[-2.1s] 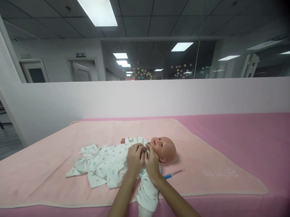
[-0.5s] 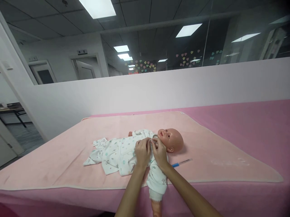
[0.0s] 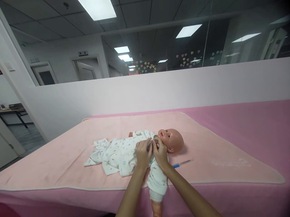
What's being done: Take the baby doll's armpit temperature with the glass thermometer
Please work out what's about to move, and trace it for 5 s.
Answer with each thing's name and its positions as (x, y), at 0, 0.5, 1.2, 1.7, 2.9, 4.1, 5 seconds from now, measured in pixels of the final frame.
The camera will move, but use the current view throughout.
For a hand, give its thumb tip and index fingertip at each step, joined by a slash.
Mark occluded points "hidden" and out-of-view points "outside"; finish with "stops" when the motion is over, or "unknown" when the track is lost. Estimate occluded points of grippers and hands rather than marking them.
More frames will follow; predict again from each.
left hand: (152, 144)/(152, 140) (152, 144)/(152, 142) (138, 150)/(141, 149) (138, 147)/(141, 147) (139, 147)/(142, 147) (131, 153)/(132, 147) (129, 153)/(129, 147)
right hand: (154, 142)/(152, 141) (156, 142)/(154, 141) (148, 146)/(142, 144) (144, 148)/(140, 146) (144, 147)/(143, 148) (137, 156)/(131, 151) (135, 152)/(132, 151)

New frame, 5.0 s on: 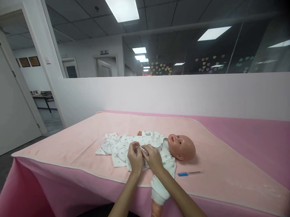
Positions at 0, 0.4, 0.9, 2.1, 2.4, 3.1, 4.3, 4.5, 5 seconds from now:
left hand: (138, 149)/(138, 144) (138, 150)/(139, 143) (138, 151)/(139, 143) (139, 150)/(140, 144) (136, 150)/(138, 143) (138, 149)/(140, 144) (138, 139)/(140, 134) (154, 139)/(157, 140) (157, 144)/(158, 146)
right hand: (143, 150)/(140, 148) (142, 150)/(141, 149) (143, 151)/(142, 150) (146, 150)/(142, 150) (147, 148)/(143, 148) (146, 147)/(145, 147) (155, 146)/(151, 140) (184, 164)/(176, 159) (200, 170)/(195, 169)

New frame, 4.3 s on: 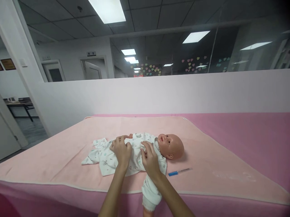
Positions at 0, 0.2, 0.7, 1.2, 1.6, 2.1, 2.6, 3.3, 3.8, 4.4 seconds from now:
glass thermometer with blue cap: (179, 172) (179, 172) (180, 169) (183, 166) (158, 138) hidden hidden hidden hidden hidden
left hand: (127, 143)/(130, 138) (144, 142)/(147, 142) (147, 147)/(149, 149) (146, 148)/(145, 149) (135, 129)/(138, 126) (142, 129)/(142, 128) (128, 132)/(131, 131) (142, 135)/(140, 137) (140, 135)/(137, 139) (140, 135)/(139, 137)
right hand: (144, 150)/(140, 144) (173, 164)/(166, 160) (190, 168)/(186, 168) (196, 169)/(191, 173) (169, 138)/(165, 139) (148, 134)/(149, 128) (155, 133)/(154, 137) (170, 132)/(167, 136) (176, 133)/(170, 137) (175, 131)/(169, 133)

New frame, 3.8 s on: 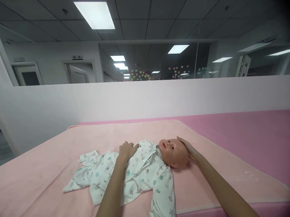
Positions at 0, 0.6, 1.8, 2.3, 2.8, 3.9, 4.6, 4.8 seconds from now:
right hand: (176, 138)/(170, 142) (176, 135)/(170, 138) (179, 133)/(173, 135) (179, 134)/(172, 138) (177, 135)/(170, 140) (176, 136)/(170, 140) (178, 134)/(172, 138) (178, 134)/(171, 138)

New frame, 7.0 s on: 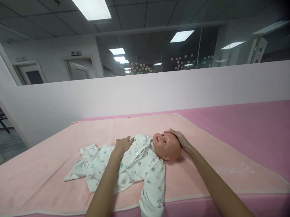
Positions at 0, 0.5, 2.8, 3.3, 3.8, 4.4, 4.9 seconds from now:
glass thermometer with blue cap: hidden hidden (141, 114) (139, 120) (169, 146) (191, 173) (191, 173)
left hand: (134, 138)/(132, 141) (134, 138)/(132, 141) (134, 132)/(134, 138) (136, 134)/(137, 139) (145, 143)/(146, 145) (138, 135)/(138, 139) (144, 142)/(144, 141)
right hand: (170, 129)/(165, 133) (171, 128)/(165, 133) (154, 114)/(157, 126) (153, 120)/(151, 125) (182, 151)/(176, 147) (161, 156)/(157, 154) (148, 147)/(142, 145)

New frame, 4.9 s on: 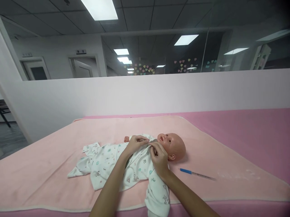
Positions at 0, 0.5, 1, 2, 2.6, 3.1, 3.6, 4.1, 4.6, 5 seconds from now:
left hand: (149, 141)/(149, 141) (150, 144)/(151, 143) (150, 147)/(152, 145) (149, 146)/(153, 146) (149, 146)/(152, 146) (148, 146)/(152, 143) (148, 146)/(152, 144) (149, 146)/(152, 144) (149, 147)/(151, 141) (149, 147)/(151, 141)

